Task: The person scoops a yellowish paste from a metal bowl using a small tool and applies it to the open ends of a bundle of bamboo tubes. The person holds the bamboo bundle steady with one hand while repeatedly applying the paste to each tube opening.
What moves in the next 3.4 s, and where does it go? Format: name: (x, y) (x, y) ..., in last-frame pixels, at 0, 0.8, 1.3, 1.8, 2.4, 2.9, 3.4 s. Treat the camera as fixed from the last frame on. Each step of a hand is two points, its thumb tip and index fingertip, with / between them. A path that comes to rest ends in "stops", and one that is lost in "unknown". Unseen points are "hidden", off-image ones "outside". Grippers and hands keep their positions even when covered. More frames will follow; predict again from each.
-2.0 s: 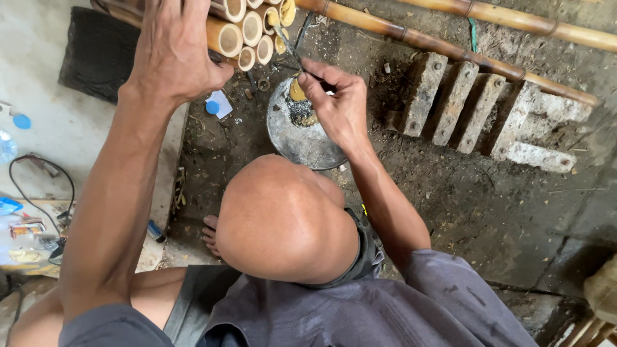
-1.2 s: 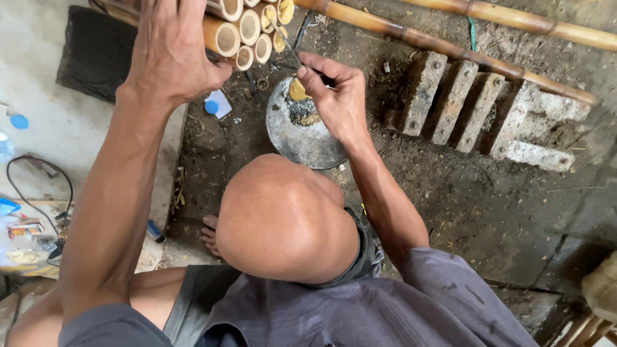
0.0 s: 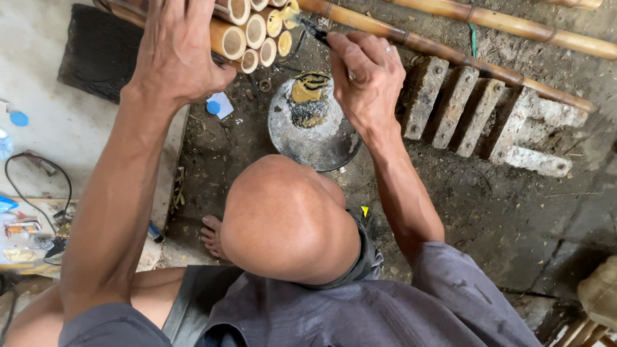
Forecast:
small black-handled putty knife: (317, 33) (308, 40) (307, 41) (306, 54) (308, 45) (317, 30) (311, 52)
right hand: (334, 45)/(330, 37) (325, 45)/(323, 42) (333, 57)/(324, 43) (326, 67)/(312, 62) (330, 58)/(322, 46) (334, 38)/(328, 35) (327, 67)/(320, 83)

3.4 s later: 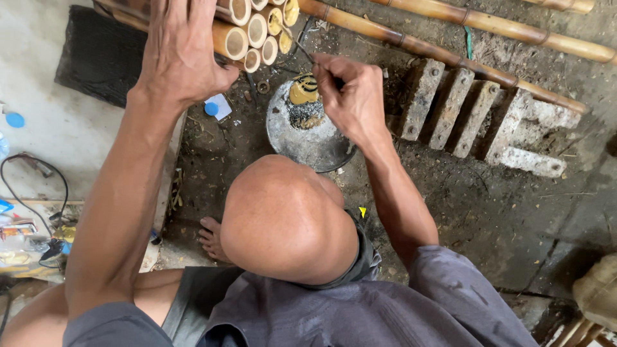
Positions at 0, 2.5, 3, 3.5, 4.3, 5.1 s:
small black-handled putty knife: (308, 55) (316, 92) (329, 92) (326, 92) (317, 51) (309, 61)
left hand: (239, 67)/outside (233, 72)/(210, 16) (239, 73)/(215, 2) (240, 72)/(212, 2) (238, 73)/outside (237, 71)/outside
right hand: (323, 69)/(317, 85) (326, 96)/(319, 97) (348, 100)/(341, 103) (346, 97)/(337, 99) (328, 65)/(325, 60) (315, 74)/(311, 73)

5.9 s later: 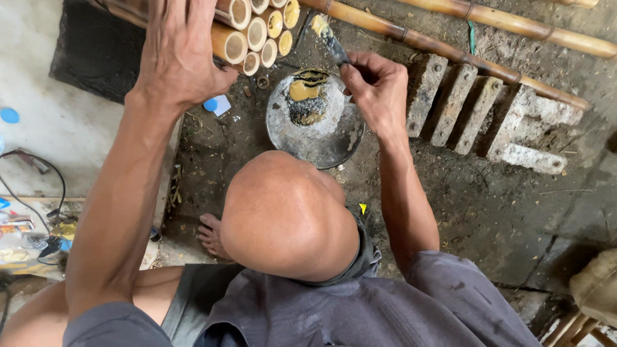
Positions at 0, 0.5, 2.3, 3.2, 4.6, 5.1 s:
small black-handled putty knife: (335, 49) (319, 56) (309, 103) (326, 107) (301, 75) (299, 82)
left hand: (240, 67)/outside (242, 69)/outside (239, 69)/(220, 18) (240, 69)/(221, 9) unknown
right hand: (346, 68)/(340, 66) (323, 70)/(321, 69) (323, 109)/(315, 110) (328, 115)/(327, 111) (309, 96)/(307, 104) (304, 97)/(300, 87)

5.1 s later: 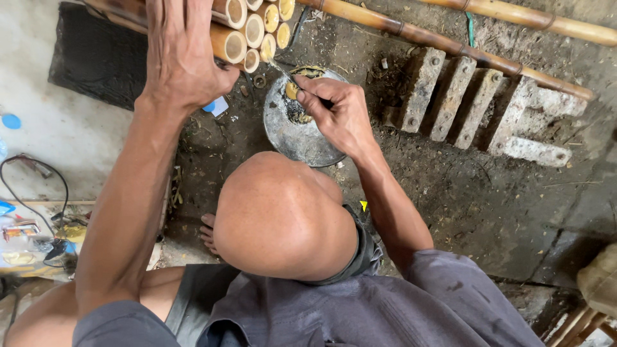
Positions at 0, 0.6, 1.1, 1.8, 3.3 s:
small black-handled putty knife: (293, 80) (300, 70) (295, 54) (290, 79) (293, 53)
right hand: (299, 95)/(294, 84) (310, 86)/(305, 77) (311, 69)/(307, 56) (297, 94)/(293, 92) (312, 67)/(304, 53)

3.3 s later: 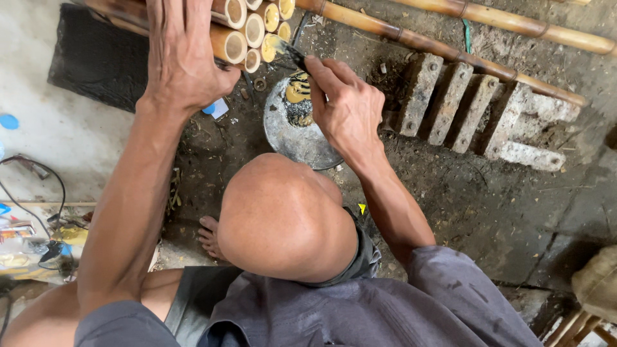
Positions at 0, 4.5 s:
small black-handled putty knife: (297, 57) (328, 95)
left hand: (243, 58)/outside (237, 56)/(203, 12)
right hand: (315, 71)/(308, 57) (340, 103)/(334, 100)

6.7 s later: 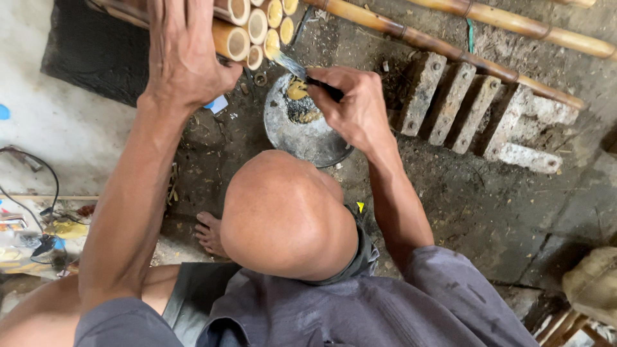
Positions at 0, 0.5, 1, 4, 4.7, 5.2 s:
small black-handled putty knife: (300, 72) (300, 76) (300, 78) (318, 101) (323, 98) (330, 95)
right hand: (315, 83)/(307, 78) (308, 89)/(303, 87) (314, 94)/(304, 84) (320, 115)/(322, 111) (329, 108)/(326, 117) (336, 107)/(334, 126)

